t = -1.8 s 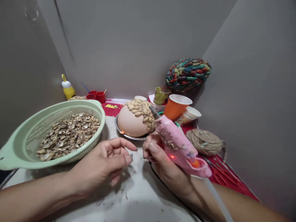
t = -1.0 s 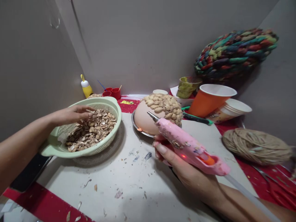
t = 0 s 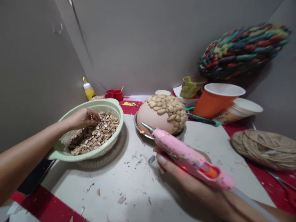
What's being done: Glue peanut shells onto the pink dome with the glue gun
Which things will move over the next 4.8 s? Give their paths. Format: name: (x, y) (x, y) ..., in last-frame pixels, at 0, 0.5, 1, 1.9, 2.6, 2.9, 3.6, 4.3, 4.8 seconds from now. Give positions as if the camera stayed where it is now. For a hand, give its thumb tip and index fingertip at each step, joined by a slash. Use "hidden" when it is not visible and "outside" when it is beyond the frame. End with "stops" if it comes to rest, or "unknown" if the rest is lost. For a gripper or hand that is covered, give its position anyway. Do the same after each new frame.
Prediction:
pink hot glue gun: (190, 159) (181, 158) (178, 158) (175, 158) (187, 150) (214, 169) (207, 184) (211, 181) (207, 182)
peanut shell: hidden hidden hidden (89, 114) (128, 146) (175, 169) (181, 183) stops
left hand: (98, 124)/(99, 122) (94, 118)/(94, 116) (92, 114)/(90, 115) (94, 117)/(90, 117) (132, 143)/(124, 141) (185, 174)/(172, 166) (183, 186)/(174, 169) (185, 185)/(180, 161) (184, 190)/(180, 164)
right hand: (154, 154)/(156, 157) (152, 156)/(152, 157) (153, 157)/(156, 165) (151, 159)/(152, 164) (158, 156)/(164, 166) (180, 172)/(186, 178) (184, 191)/(177, 177) (188, 188)/(170, 155) (185, 189)/(183, 185)

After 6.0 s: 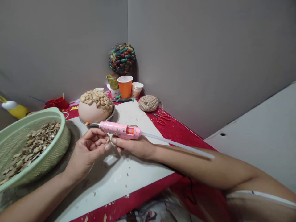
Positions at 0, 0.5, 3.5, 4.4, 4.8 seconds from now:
pink hot glue gun: (120, 130) (121, 131) (126, 126) (125, 126) (124, 125)
left hand: (110, 144)/(103, 136) (110, 144)/(105, 138) (20, 146)/(19, 146) (31, 143)/(32, 143) (25, 134)/(22, 136)
right hand: (109, 141)/(111, 145) (107, 144)/(108, 145) (117, 133)/(119, 135) (115, 133)/(118, 139) (113, 131)/(117, 140)

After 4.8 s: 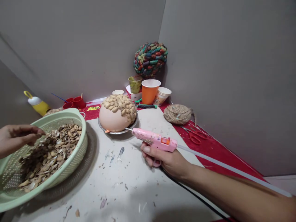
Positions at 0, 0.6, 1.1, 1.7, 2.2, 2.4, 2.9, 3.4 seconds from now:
pink hot glue gun: (154, 140) (161, 147) (161, 144) (171, 138) (166, 137) (164, 137) (164, 138) (163, 139)
peanut shell: hidden (140, 155) (148, 156) (132, 141) (122, 110) (122, 109) (121, 109) (120, 108)
left hand: (46, 134)/(43, 136) (144, 157)/(135, 153) (152, 161)/(143, 154) (134, 137)/(124, 132) (120, 114)/(119, 112) (120, 112)/(119, 110) stops
right hand: (142, 147)/(143, 156) (146, 158)/(144, 154) (148, 156)/(134, 133) (153, 145)/(156, 149) stops

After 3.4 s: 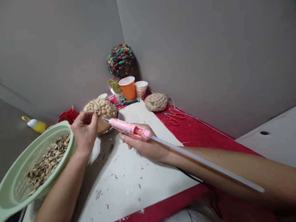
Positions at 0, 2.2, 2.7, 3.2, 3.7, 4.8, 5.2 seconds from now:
pink hot glue gun: (130, 130) hidden (140, 136) (136, 133) (132, 130) (131, 132) (130, 132)
peanut shell: hidden hidden hidden (56, 139) (88, 112) (93, 113) (95, 114)
left hand: (95, 115)/(95, 115) (61, 147)/(63, 145) (67, 149)/(69, 148) (54, 139)/(54, 138) (92, 114)/(88, 114) (90, 116)/(93, 115) (92, 115)/(96, 115)

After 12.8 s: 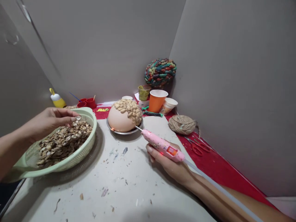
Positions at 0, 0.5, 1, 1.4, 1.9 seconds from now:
pink hot glue gun: (162, 146) (166, 145) (164, 140) (164, 141) (168, 145)
peanut shell: (78, 118) (143, 143) (149, 143) (150, 145) (150, 151)
left hand: (78, 122)/(80, 120) (144, 148)/(141, 144) (150, 150)/(146, 144) (149, 151)/(145, 144) (152, 152)/(147, 147)
right hand: (146, 147)/(152, 155) (151, 149)/(153, 154) (152, 145)/(155, 153) (150, 147)/(152, 157) (154, 152)/(155, 159)

